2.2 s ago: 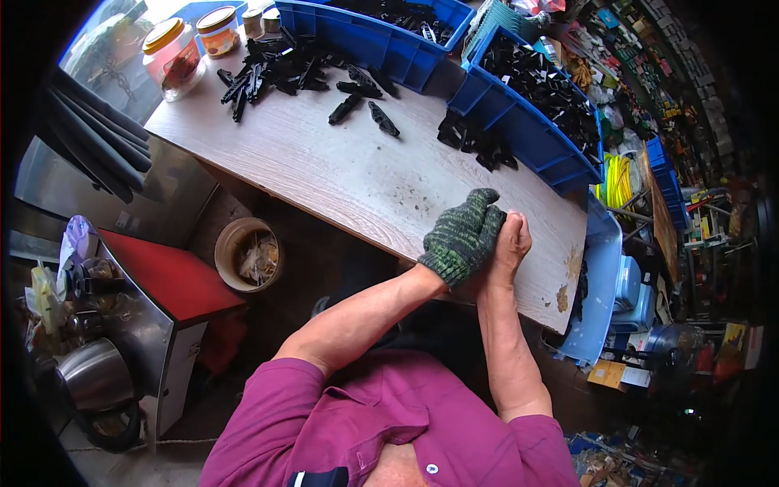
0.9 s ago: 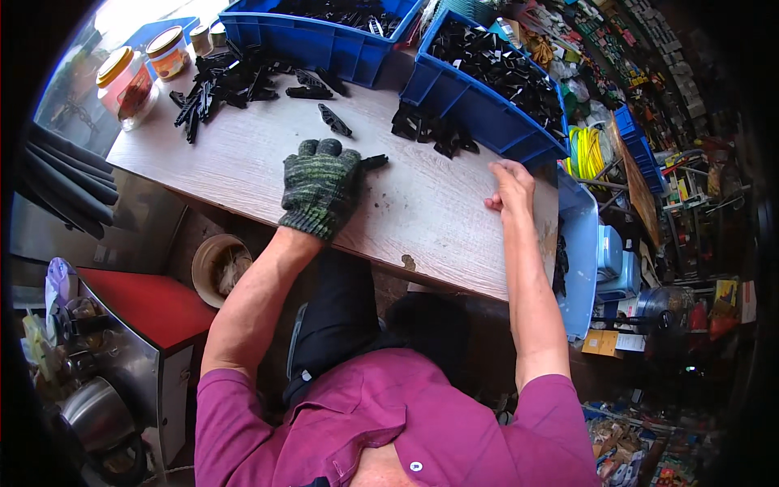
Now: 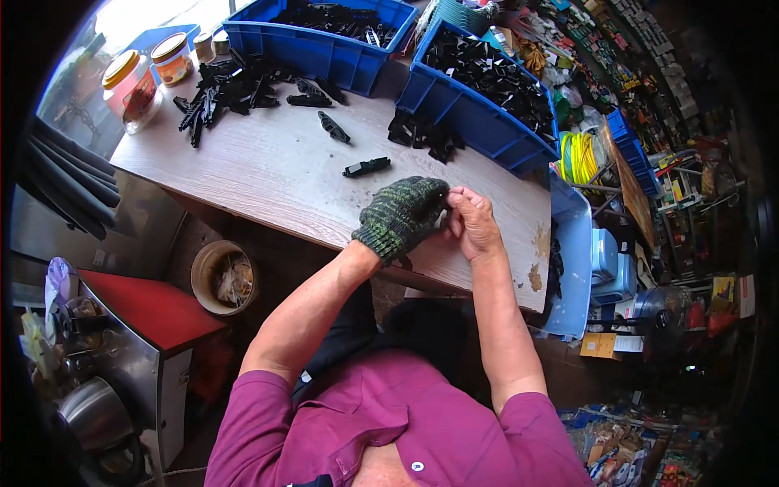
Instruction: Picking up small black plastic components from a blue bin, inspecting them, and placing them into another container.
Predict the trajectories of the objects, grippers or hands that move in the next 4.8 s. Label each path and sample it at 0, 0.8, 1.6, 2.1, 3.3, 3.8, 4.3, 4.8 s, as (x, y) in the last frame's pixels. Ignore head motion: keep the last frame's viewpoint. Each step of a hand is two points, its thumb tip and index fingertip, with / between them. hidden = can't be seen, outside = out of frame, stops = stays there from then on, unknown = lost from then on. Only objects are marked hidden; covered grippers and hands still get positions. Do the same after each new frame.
long black plastic lever: (366, 167) (378, 165) (445, 211) hidden hidden hidden hidden hidden
small black plastic clip: (447, 195) (440, 200) (454, 210) hidden hidden hidden hidden hidden
left hand: (434, 205)/(445, 183) (374, 167)/(363, 150) (435, 201)/(433, 182) (445, 203)/(442, 188) (450, 225)/(447, 209) (457, 214)/(451, 208) (461, 218)/(455, 201) (457, 218)/(453, 202)
right hand: (450, 192)/(446, 196) (450, 189)/(445, 208) (463, 197)/(458, 217) (465, 201)/(456, 209) (465, 207)/(461, 222) (469, 207)/(464, 223) (574, 204)/(563, 212) (429, 135)/(439, 131)

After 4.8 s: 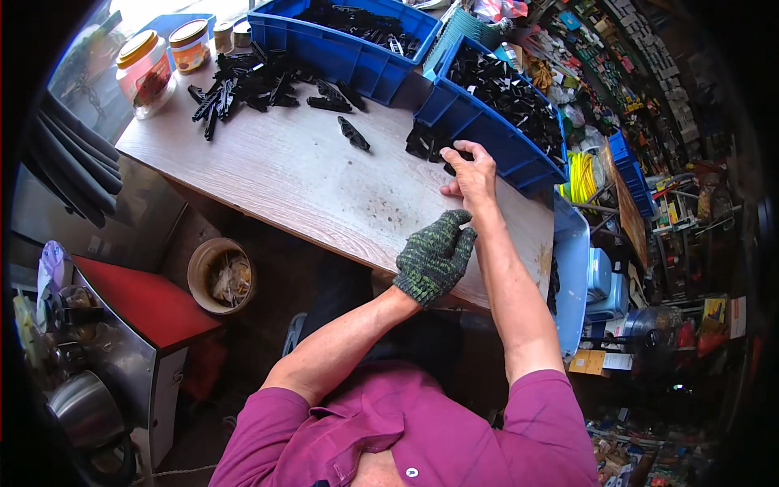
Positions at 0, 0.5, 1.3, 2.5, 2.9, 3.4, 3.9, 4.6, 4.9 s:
long black plastic lever: (354, 134) (354, 134) (354, 134) hidden (383, 154) (412, 184) (444, 214) (450, 209) (453, 207)
small black plastic clip: hidden hidden (443, 147) (439, 200) (444, 198) (448, 199) (456, 202) (462, 206) (465, 208)
left hand: (470, 234)/(466, 217) (474, 238)/(469, 219) (471, 235)/(468, 215) (359, 145)/(370, 125) (363, 153)/(363, 144) (391, 182)/(392, 171) (427, 216)/(427, 204) (448, 223)/(448, 202) (412, 153)/(413, 143)
right hand: (444, 149)/(453, 145) (434, 150)/(439, 145) (436, 152)/(443, 153) (451, 188)/(444, 205) (458, 188)/(448, 208) (461, 190)/(450, 207) (473, 193)/(456, 209) (458, 199)/(452, 216) (478, 198)/(467, 215)

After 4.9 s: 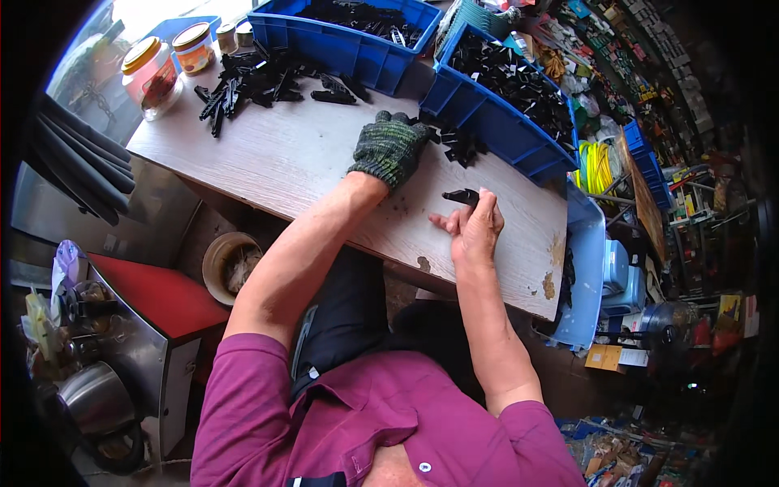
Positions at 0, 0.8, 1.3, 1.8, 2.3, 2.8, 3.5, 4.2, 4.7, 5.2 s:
long black plastic lever: (333, 96) (333, 96) (333, 96) (333, 96) (340, 104) (346, 111) (448, 187) (525, 192) hidden hidden
small black plastic clip: hidden (427, 182) (427, 182) (427, 182) (427, 182) (427, 182) hidden hidden hidden (461, 198)
small black plastic clip: hidden hidden (434, 167) (443, 171) (452, 176) (454, 176) (458, 184) (532, 199) hidden hidden
left hand: (418, 143)/(419, 133) (405, 165)/(413, 146) (417, 169)/(420, 151) (432, 165)/(425, 170) (357, 114)/(343, 100) (344, 117)/(343, 111) (435, 182)/(432, 175) (436, 184)/(440, 170) (461, 194)/(460, 168) (452, 195)/(450, 173)
right hand: (485, 187)/(475, 204) (452, 172)/(459, 168) (437, 172)/(441, 174) (438, 167)/(434, 177) (462, 167)/(453, 184) (468, 167)/(457, 187) (472, 177)/(459, 190) (541, 195)/(526, 208) (481, 188)/(467, 195) (479, 192)/(463, 205)

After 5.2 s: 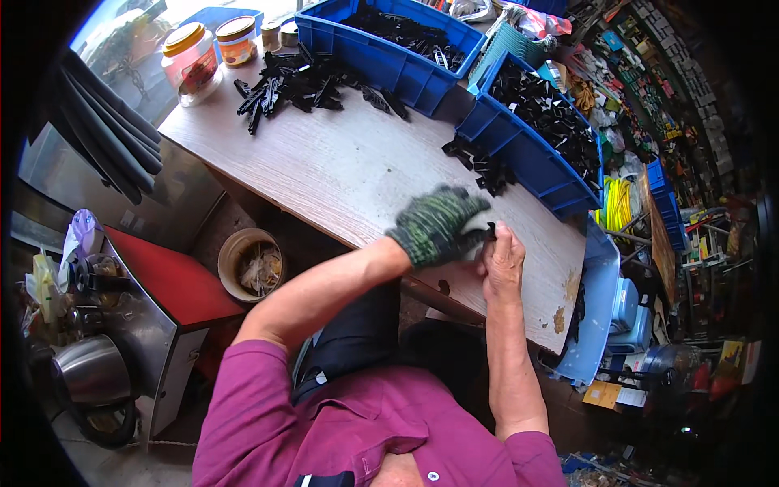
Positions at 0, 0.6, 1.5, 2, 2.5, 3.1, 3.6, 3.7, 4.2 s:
long black plastic lever: (376, 100) (371, 104) (363, 110) (358, 118) stops
long black plastic lever: (397, 106) (397, 126) (398, 155) (414, 180) (485, 241) (488, 242) (490, 242) (489, 242) (484, 239)
small black plastic clip: (491, 230) (495, 226) (495, 228) (498, 230) (497, 232) (500, 238) stops
left hand: (478, 222)/(477, 200) (389, 147)/(395, 135) (392, 155)/(393, 135) (404, 184)/(404, 172) (472, 236)/(472, 227) (492, 239)/(488, 225) (473, 243)/(478, 221) (484, 250)/(488, 224) (457, 157)/(456, 146)
right hand: (503, 222)/(486, 232) (509, 222)/(493, 240) (506, 223)/(494, 239) (510, 223)/(497, 242) (509, 226)/(493, 234) (510, 235)/(502, 249) (509, 235)/(498, 248) (511, 237)/(503, 252) (510, 234)/(499, 247)

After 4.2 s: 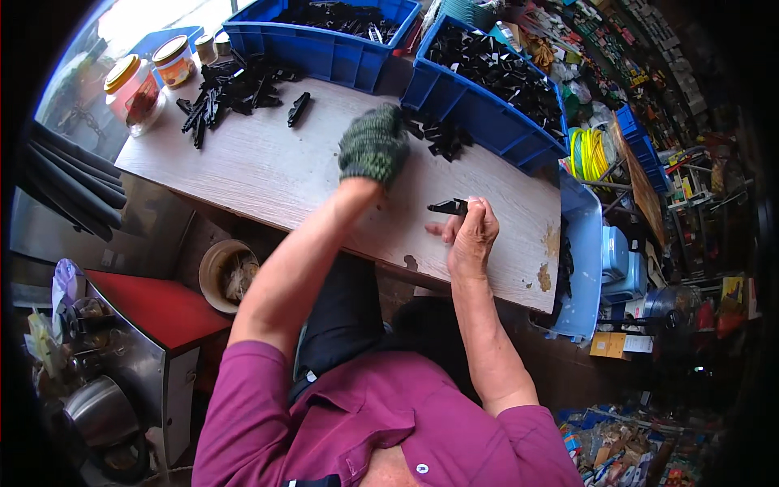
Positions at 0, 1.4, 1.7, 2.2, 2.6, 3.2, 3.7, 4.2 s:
long black plastic lever: (298, 110) (298, 110) (298, 110) (328, 112) (349, 129) (449, 212) (456, 211) (463, 211)
small black plastic clip: hidden hidden (463, 200) (458, 203) (463, 204) (462, 206) (469, 210) (475, 214)
left hand: (407, 129)/(405, 119) (458, 202)/(457, 176) (403, 157)/(389, 131) (326, 105)/(305, 114) (343, 133)/(333, 129) (435, 205)/(434, 199) (454, 206)/(452, 189) (410, 131)/(425, 124)
right hand: (475, 198)/(465, 213) (467, 188)/(451, 193) (476, 193)/(456, 208) (474, 193)/(463, 223) (478, 195)/(465, 226) (474, 198)/(460, 209) (477, 207)/(472, 226) (487, 205)/(476, 223)

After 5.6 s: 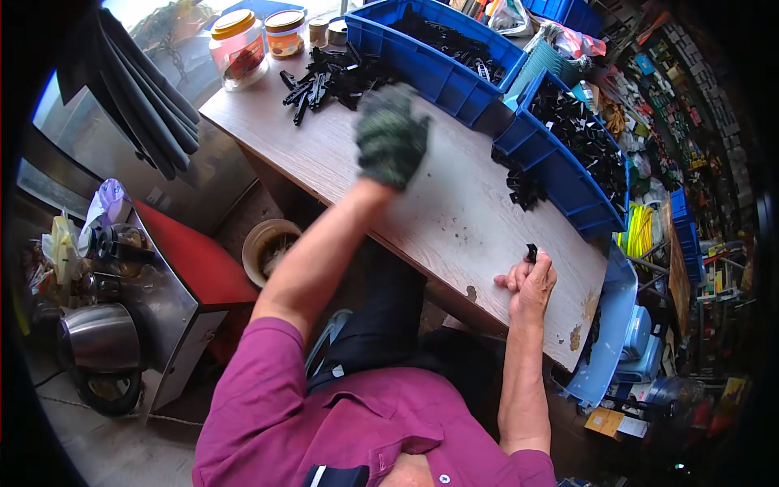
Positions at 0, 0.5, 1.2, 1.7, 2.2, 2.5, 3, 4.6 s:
long black plastic lever: hidden (428, 137) (457, 158) (521, 258) (521, 258) (520, 258) (524, 256) hidden
left hand: (432, 128)/(418, 107) (424, 148)/(434, 134) (446, 165)/(445, 153) (511, 250)/(512, 245) (525, 259)/(528, 244) (497, 161)/(502, 154) (492, 163)/(490, 154) (389, 148)/(406, 133)

